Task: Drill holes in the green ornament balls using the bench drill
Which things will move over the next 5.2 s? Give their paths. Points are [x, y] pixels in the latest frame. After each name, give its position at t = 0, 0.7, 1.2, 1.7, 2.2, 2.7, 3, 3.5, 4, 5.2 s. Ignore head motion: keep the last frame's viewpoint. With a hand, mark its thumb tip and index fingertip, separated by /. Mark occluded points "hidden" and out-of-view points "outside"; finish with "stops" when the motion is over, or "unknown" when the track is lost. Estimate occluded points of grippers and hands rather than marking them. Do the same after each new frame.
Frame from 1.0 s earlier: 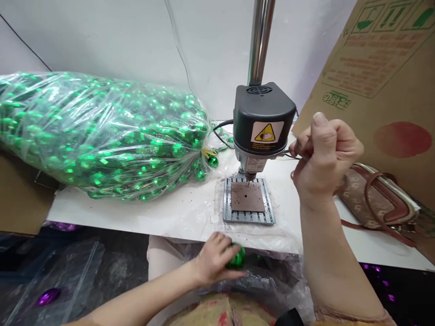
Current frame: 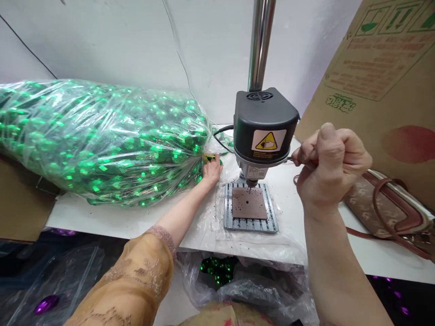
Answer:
shiny green ornament ball: [217, 163] [219, 163] [234, 183] [245, 195] [250, 200] [250, 201] [251, 201] [251, 200] [250, 202] hidden
left hand: [221, 166]/[217, 157] [224, 164]/[223, 157] [233, 177]/[227, 175] [248, 196]/[239, 186] [254, 206]/[248, 190] [254, 206]/[248, 191] [254, 206]/[248, 191] [254, 205]/[247, 191] [254, 206]/[246, 191] [198, 225]/[200, 223]
right hand: [323, 126]/[317, 158] [320, 128]/[316, 160] [325, 128]/[317, 160] [328, 130]/[317, 161] [323, 132]/[317, 164] [316, 163]/[316, 192] [309, 171]/[313, 198] [302, 183]/[309, 206] [312, 109]/[314, 145] [313, 111]/[317, 146]

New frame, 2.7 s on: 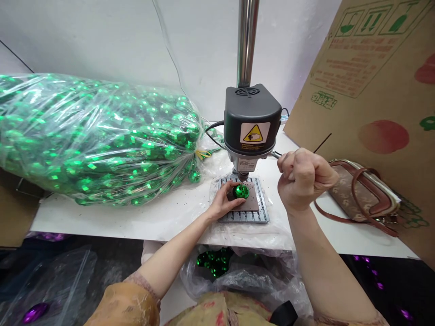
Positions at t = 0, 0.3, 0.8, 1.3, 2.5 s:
metal drill feed lever: [278, 157] [277, 158] [277, 159] [279, 148] [277, 148]
left hand: [246, 199]/[240, 185] [247, 199]/[241, 185] [246, 198]/[240, 185] [246, 198]/[239, 185] [193, 220]/[194, 218]
right hand: [297, 152]/[299, 180] [292, 160]/[297, 186] [286, 172]/[294, 193] [293, 103]/[296, 136] [294, 105]/[298, 138]

